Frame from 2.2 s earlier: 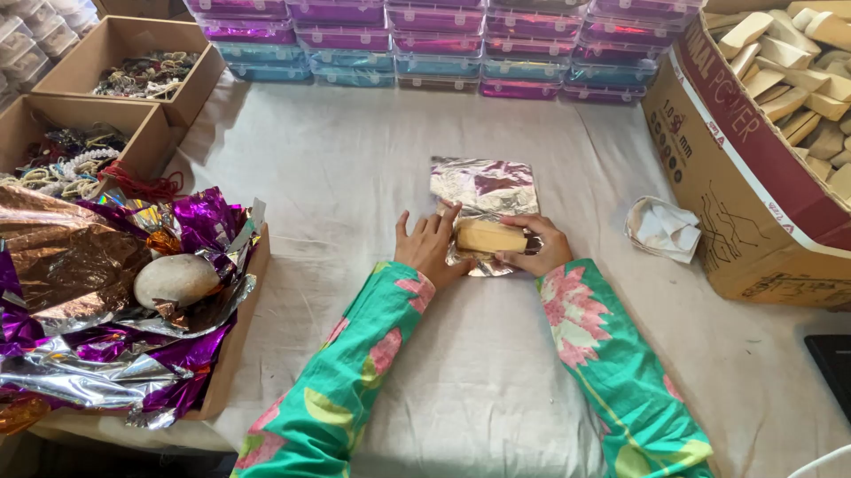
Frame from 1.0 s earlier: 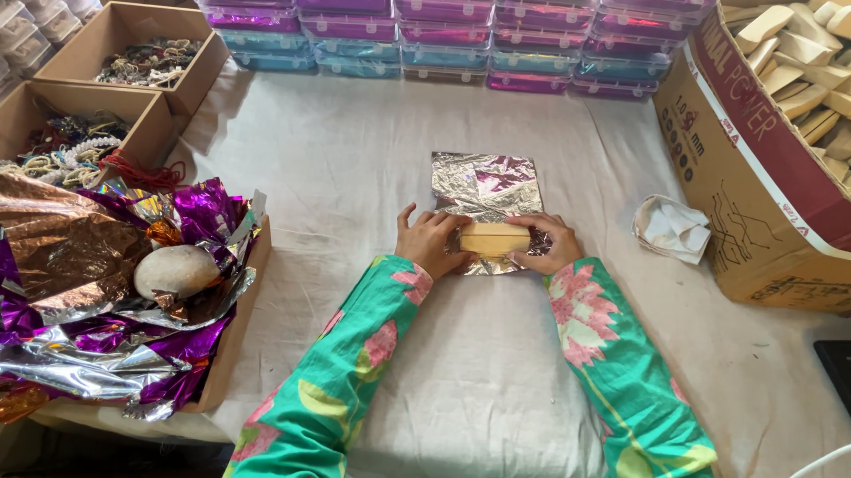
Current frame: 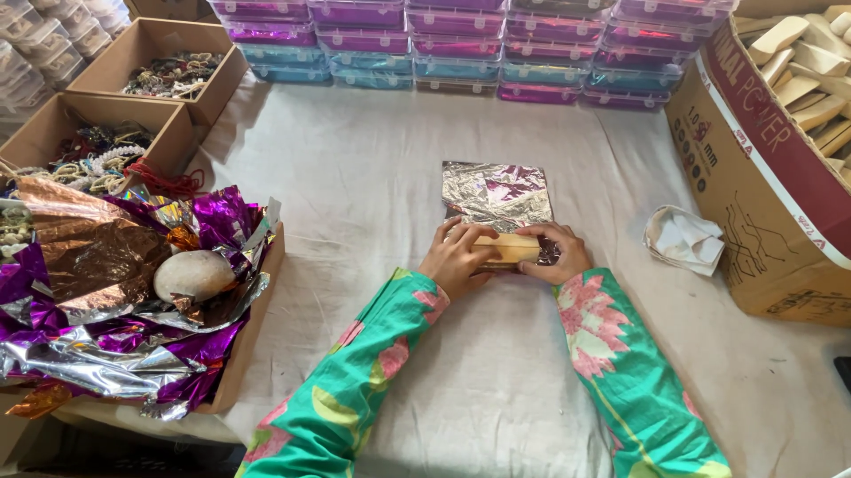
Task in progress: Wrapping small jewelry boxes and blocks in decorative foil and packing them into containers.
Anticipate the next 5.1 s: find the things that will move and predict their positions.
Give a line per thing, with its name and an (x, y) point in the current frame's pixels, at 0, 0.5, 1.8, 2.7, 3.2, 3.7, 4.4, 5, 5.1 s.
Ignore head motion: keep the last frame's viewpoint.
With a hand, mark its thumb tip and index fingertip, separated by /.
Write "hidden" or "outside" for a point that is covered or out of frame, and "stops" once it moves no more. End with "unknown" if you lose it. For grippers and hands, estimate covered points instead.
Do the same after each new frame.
left hand: (489, 275)/(494, 257) (488, 265)/(485, 255) (482, 261)/(482, 237) (479, 234)/(470, 223) (483, 247)/(496, 227) (485, 254)/(492, 239) (486, 253)/(490, 232) (485, 244)/(478, 229) (483, 242)/(480, 228)
right hand: (522, 267)/(521, 233) (512, 272)/(520, 235) (521, 257)/(520, 229) (519, 243)/(521, 231) (522, 240)/(522, 230) (501, 248)/(503, 209) stops

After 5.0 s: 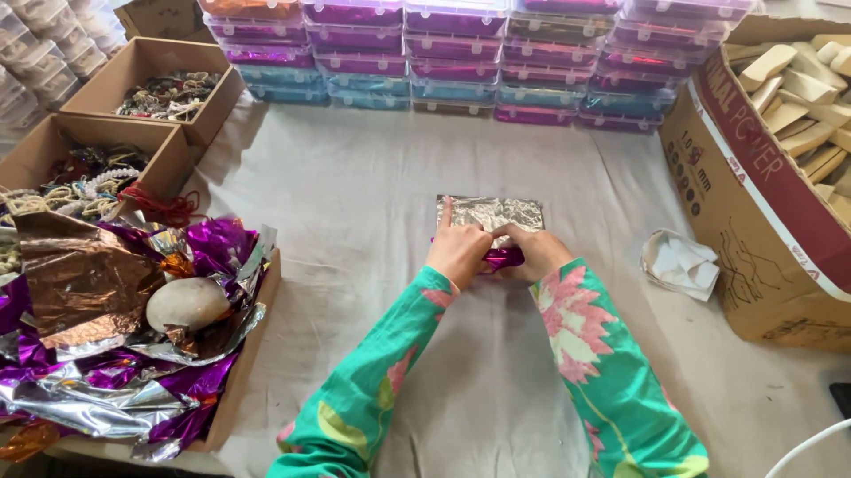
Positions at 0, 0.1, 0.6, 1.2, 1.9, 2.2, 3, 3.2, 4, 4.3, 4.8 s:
left hand: (483, 267)/(476, 251) (481, 264)/(478, 251) (478, 245)/(480, 249) (476, 262)/(480, 247) (482, 272)/(482, 249) (485, 280)/(475, 254) (482, 286)/(476, 252) (489, 286)/(473, 250) (489, 266)/(486, 233) (489, 260)/(485, 242) (488, 259)/(486, 243)
right hand: (500, 275)/(495, 236) (499, 275)/(496, 235) (503, 275)/(498, 245) (501, 268)/(498, 242) (503, 270)/(498, 244) (502, 287)/(497, 249) (504, 284)/(496, 246) (504, 282)/(496, 247) (501, 274)/(497, 244) (502, 260)/(505, 239) (504, 257)/(507, 241)

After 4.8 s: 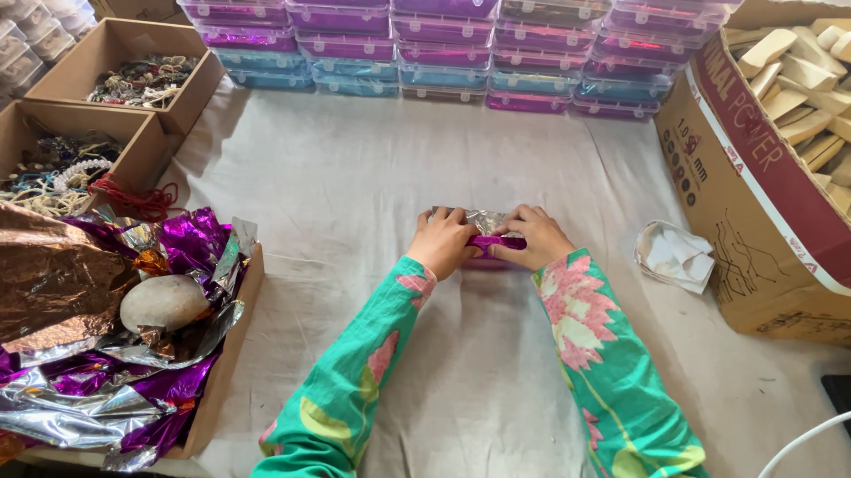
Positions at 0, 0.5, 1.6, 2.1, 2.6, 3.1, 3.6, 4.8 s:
purple and silver foil sheet: (491, 240) (488, 253) (486, 251) (487, 254) (492, 255) (494, 247) (478, 213) (386, 187)
left hand: (477, 254)/(475, 237) (482, 250)/(471, 231) (480, 248)/(469, 238) (479, 247)/(477, 232) (474, 269)/(470, 253) (488, 272)/(471, 244) (464, 231)/(452, 215) (377, 193)/(364, 198)
right hand: (494, 251)/(497, 234) (498, 247)/(498, 237) (498, 247)/(491, 221) (497, 248)/(490, 234) (496, 247)/(492, 237) (497, 262)/(490, 234) (492, 228)/(501, 191) (484, 242)/(487, 217)

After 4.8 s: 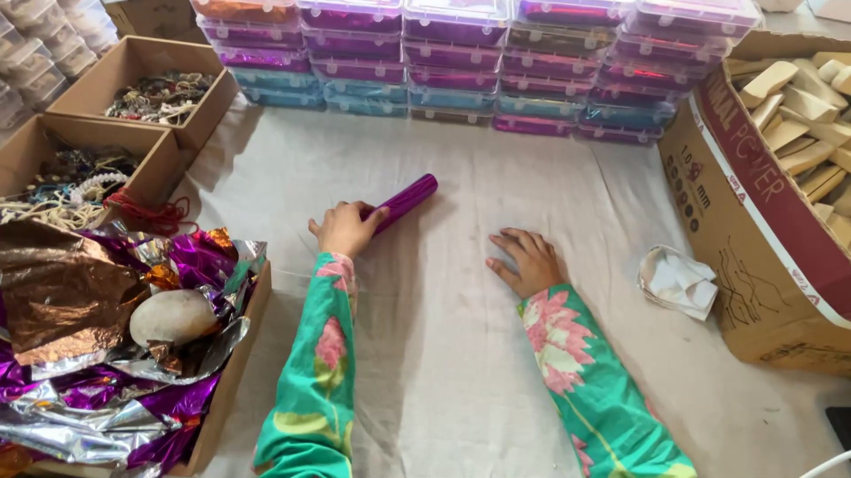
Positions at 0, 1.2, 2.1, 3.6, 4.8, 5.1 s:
white cloth: (678, 281) (678, 281) (678, 281) (543, 248) (526, 266) (531, 235)
left hand: (385, 211)/(371, 215) (388, 203)/(363, 173) (387, 220)/(371, 191) (545, 252)/(525, 210) (521, 269)/(535, 248) (526, 230)/(524, 224)
right hand: (490, 264)/(494, 239) (490, 264)/(493, 239) (495, 266)/(497, 238) (576, 251)/(560, 234) (535, 277)/(527, 224) (551, 231)/(551, 223)

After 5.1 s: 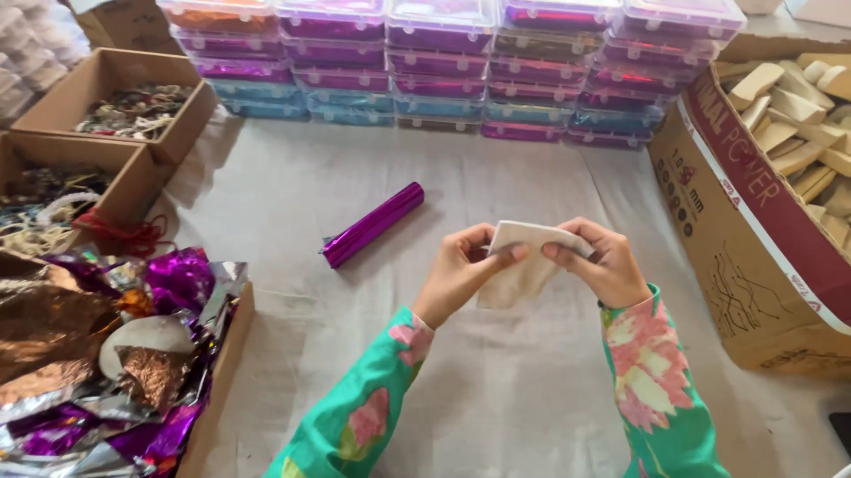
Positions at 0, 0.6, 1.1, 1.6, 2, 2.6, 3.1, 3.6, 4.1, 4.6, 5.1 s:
white cloth: (529, 259) (519, 302) (518, 307) (516, 305) (521, 308) (521, 308) (523, 307) (527, 303) (561, 341) (542, 312) (522, 290)
narrow wooden block: hidden hidden hidden hidden hidden hidden hidden outside (505, 237) (476, 257) (476, 257)
narrow wooden block: hidden hidden hidden hidden hidden hidden hidden outside (523, 247) (510, 274) (510, 274)
left hand: (522, 261)/(520, 253) (516, 286)/(501, 278) (518, 284)/(509, 273) (516, 287)/(511, 276) (520, 286)/(515, 278) (522, 288)/(517, 281) (522, 291)/(518, 280) (524, 292)/(519, 277) (552, 344)/(553, 330) (538, 327)/(541, 312) (517, 287)/(510, 261)
right hand: (548, 258)/(548, 249) (753, 204)/(765, 193) (847, 184)/outside (768, 150)/(782, 102) (753, 161)/(736, 144) (741, 159)/(738, 153) (762, 161)/(747, 147) (823, 116)/(842, 103) (521, 262)/(519, 235) (549, 260)/(545, 242) (511, 313)/(533, 278)

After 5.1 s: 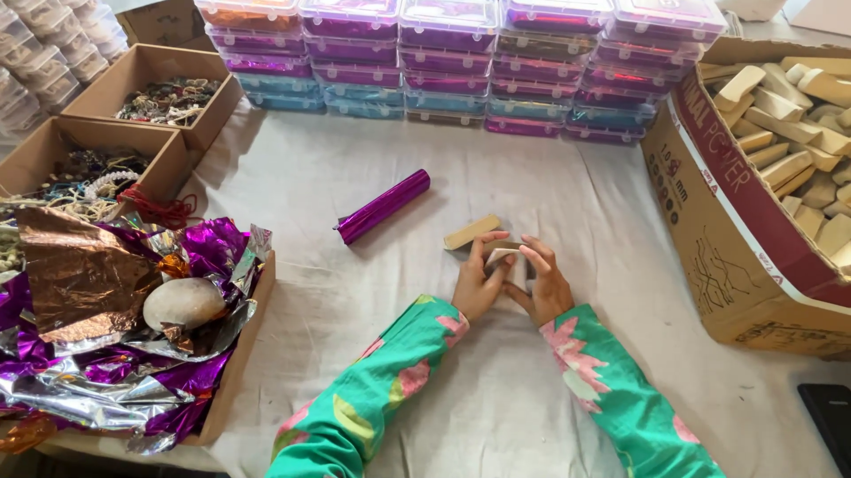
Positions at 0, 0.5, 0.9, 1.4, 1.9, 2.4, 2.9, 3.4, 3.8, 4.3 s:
white cloth: (515, 267) (548, 250) (543, 251) (532, 250) (510, 265) (498, 268) (508, 263) (518, 256) (501, 264) (521, 257)
narrow wooden block: (503, 247) (510, 251) (508, 260) (504, 262) (519, 257) (515, 256) (514, 260) (509, 263) (521, 256) (510, 263)
left hand: (508, 259)/(502, 235) (493, 261)/(498, 236) (504, 279)/(495, 257) stops
right hand: (503, 283)/(522, 248) (544, 255)/(551, 231) (545, 260)/(544, 230) (536, 274)/(521, 251) (523, 282)/(508, 270) (512, 287)/(496, 276) (523, 280)/(508, 261) (529, 279)/(508, 259) (522, 285)/(501, 268) (532, 277)/(512, 260)

